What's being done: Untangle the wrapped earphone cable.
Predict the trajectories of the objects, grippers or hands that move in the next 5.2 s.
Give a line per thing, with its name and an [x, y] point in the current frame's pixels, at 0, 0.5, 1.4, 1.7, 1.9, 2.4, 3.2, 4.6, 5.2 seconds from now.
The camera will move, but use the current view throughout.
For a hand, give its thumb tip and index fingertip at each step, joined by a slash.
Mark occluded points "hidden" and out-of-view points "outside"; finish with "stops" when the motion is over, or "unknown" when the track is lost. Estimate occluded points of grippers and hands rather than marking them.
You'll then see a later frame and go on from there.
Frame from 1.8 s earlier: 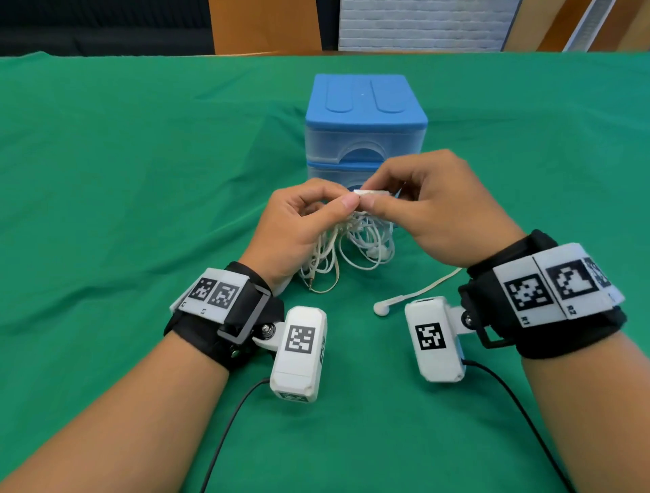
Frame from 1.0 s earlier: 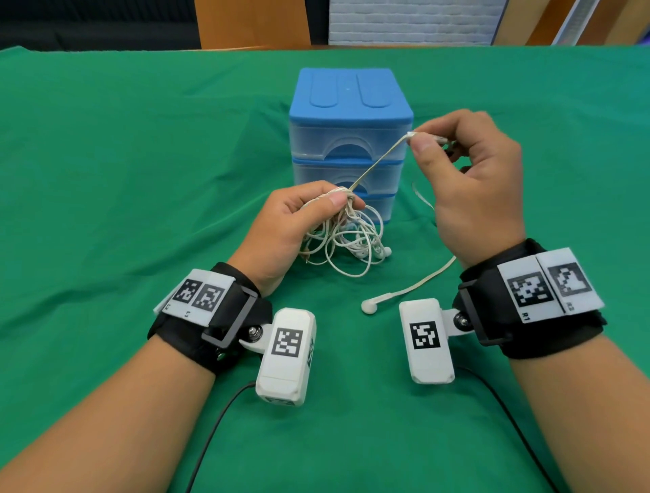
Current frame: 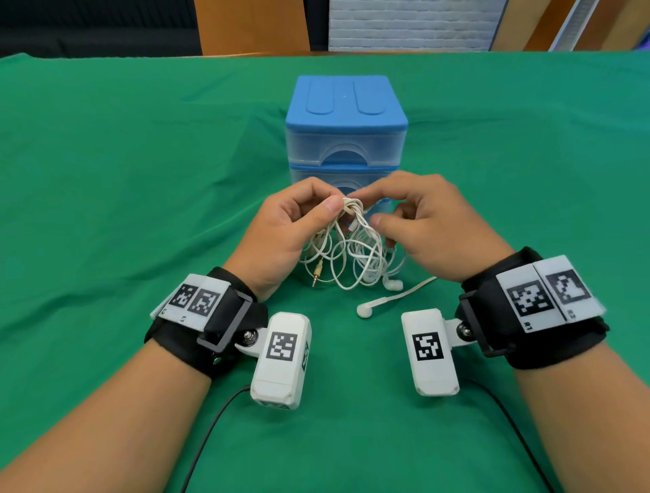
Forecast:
tangled white earphones: [352, 244] [366, 238] [386, 221] [380, 253] [380, 252] [365, 258] [379, 253] [383, 247] [372, 241]
left hand: [338, 203]/[342, 209] [348, 215]/[347, 219] [291, 187]/[319, 190] [294, 200]/[320, 187] [308, 204]/[323, 185] [314, 188]/[315, 193] [344, 248]/[337, 247] [361, 234]/[370, 230] [344, 205]/[337, 206]
right hand: [373, 215]/[351, 200] [380, 193]/[382, 199] [436, 174]/[428, 188] [405, 210]/[407, 224] [411, 196]/[396, 192] [347, 239]/[359, 244] [373, 216]/[378, 223] [381, 188]/[378, 193] [380, 195]/[387, 210]

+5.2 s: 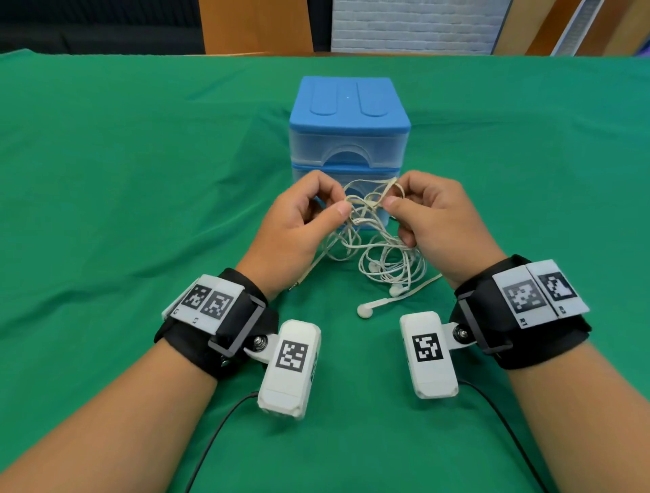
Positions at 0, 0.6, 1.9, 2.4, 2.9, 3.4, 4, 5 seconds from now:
tangled white earphones: [375, 242] [372, 251] [361, 252] [361, 255] [365, 255] [370, 259] [366, 265] [368, 259]
left hand: [347, 206]/[340, 206] [339, 197]/[338, 195] [295, 172]/[307, 183] [304, 180]/[301, 228] [315, 225]/[347, 197] [347, 239]/[366, 211] [356, 239]/[368, 215] [359, 230]/[354, 224]
right hand: [383, 197]/[390, 212] [366, 221]/[370, 222] [397, 176]/[381, 198] [359, 221]/[378, 241] [395, 229]/[392, 226] [376, 237]/[378, 229] [364, 249]/[371, 227] [368, 224]/[363, 224]

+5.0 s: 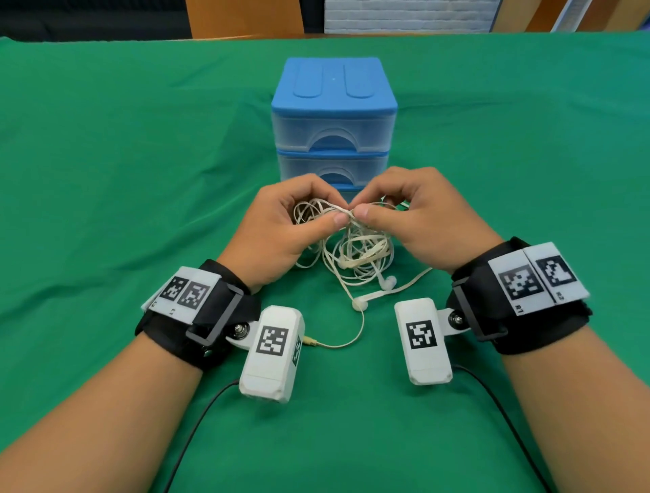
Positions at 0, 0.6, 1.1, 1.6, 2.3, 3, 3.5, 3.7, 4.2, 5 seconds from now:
tangled white earphones: [355, 246] [351, 242] [352, 240] [354, 240] [346, 236] [342, 240] [338, 237] [336, 236] [337, 239] [336, 233]
left hand: [346, 217]/[340, 211] [343, 214]/[339, 207] [342, 214]/[340, 206] [341, 211]/[340, 203] [318, 195]/[316, 200] [340, 229]/[345, 216] [335, 209]/[331, 213] [335, 206]/[329, 210] [335, 203]/[334, 199] [309, 177]/[325, 171]
right hand: [355, 210]/[350, 210] [358, 193]/[349, 179] [423, 154]/[421, 140] [374, 174]/[372, 179] [465, 127]/[464, 133] [433, 167]/[435, 191] [343, 239]/[368, 241] [348, 234]/[363, 244] [349, 223]/[359, 219] [374, 205]/[369, 223]

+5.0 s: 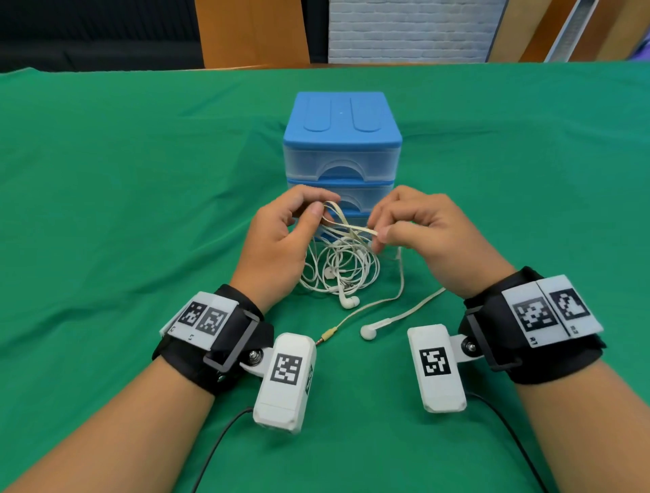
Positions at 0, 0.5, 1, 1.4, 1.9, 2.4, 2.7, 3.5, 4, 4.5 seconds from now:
tangled white earphones: [344, 259] [341, 264] [350, 262] [361, 266] [365, 269] [369, 270] [367, 267] [371, 265] [368, 272] [365, 276]
left hand: [318, 205]/[333, 199] [335, 215]/[337, 214] [343, 213]/[336, 228] [345, 225]/[346, 234] [348, 233]/[345, 224] [336, 226]/[341, 221] [323, 205]/[328, 207] [336, 215]/[343, 193] [337, 214]/[347, 197] [337, 208]/[342, 188]
right hand: [381, 233]/[376, 250] [349, 263]/[361, 249] [384, 212]/[386, 218] [395, 180]/[403, 188] [395, 184]/[403, 183] [410, 183]/[412, 181] [397, 191]/[395, 189] [383, 207]/[400, 166] [347, 231]/[344, 216] [352, 237]/[358, 236]

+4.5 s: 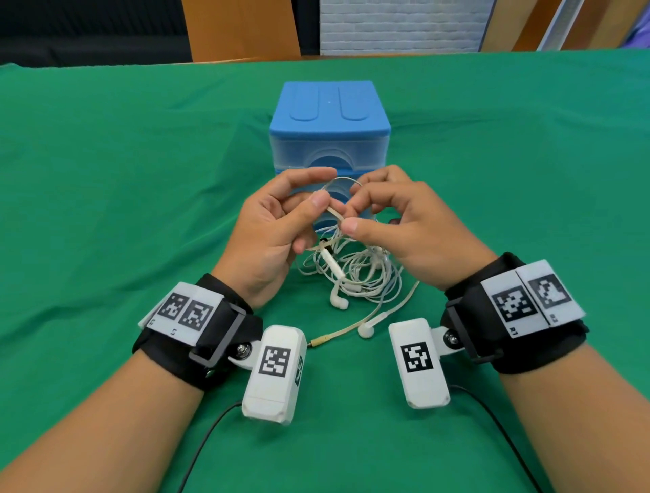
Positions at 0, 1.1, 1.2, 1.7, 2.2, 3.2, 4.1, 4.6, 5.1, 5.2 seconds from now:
tangled white earphones: [355, 266] [349, 263] [348, 266] [337, 257] [335, 255] [336, 263] stops
left hand: [325, 198]/[330, 177] [350, 222]/[357, 218] [344, 218]/[352, 223] [314, 203]/[315, 199] [326, 198]/[343, 215] [339, 222]/[328, 232] [302, 187]/[315, 204] [294, 181]/[326, 191] [293, 193]/[298, 185] [298, 199]/[303, 181]
right hand: [341, 227]/[347, 226] [399, 169]/[403, 178] [380, 184]/[383, 201] [362, 219]/[374, 230] [371, 182]/[379, 186] [347, 217]/[345, 202] [450, 165]/[429, 150] [351, 192]/[347, 193] [462, 146]/[456, 163] [459, 140]/[459, 155]

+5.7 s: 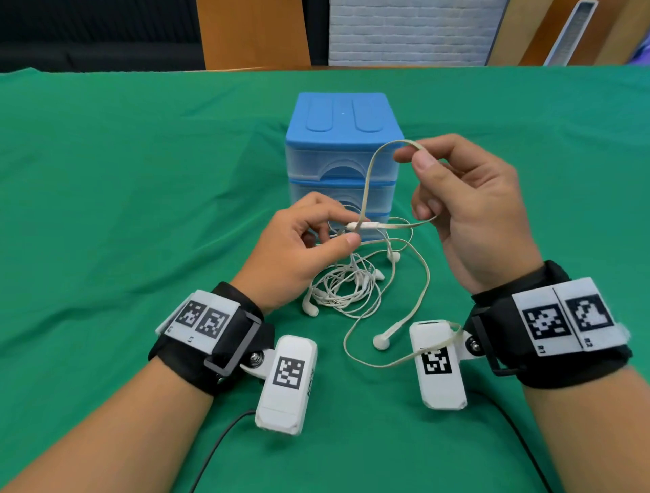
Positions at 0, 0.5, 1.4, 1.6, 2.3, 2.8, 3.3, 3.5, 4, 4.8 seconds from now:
tangled white earphones: [352, 273] [349, 271] [344, 274] [348, 276] [338, 276] [329, 286] [330, 288] [327, 289] [327, 287] [333, 286]
left hand: [355, 234]/[359, 222] [325, 205]/[331, 210] [323, 201]/[344, 211] [342, 214]/[354, 222] [319, 208]/[331, 220] [337, 211]/[340, 222] [334, 205]/[337, 219] [333, 203]/[341, 211] [335, 217]/[348, 219] [335, 224]/[354, 224]
right hand: [417, 155]/[408, 157] [433, 171]/[433, 209] [399, 180]/[397, 162] [358, 216]/[351, 209] [543, 97]/[520, 115] [387, 168]/[384, 123] [359, 217]/[365, 225] [375, 179]/[384, 190] [419, 118]/[418, 153] [471, 45]/[457, 69]

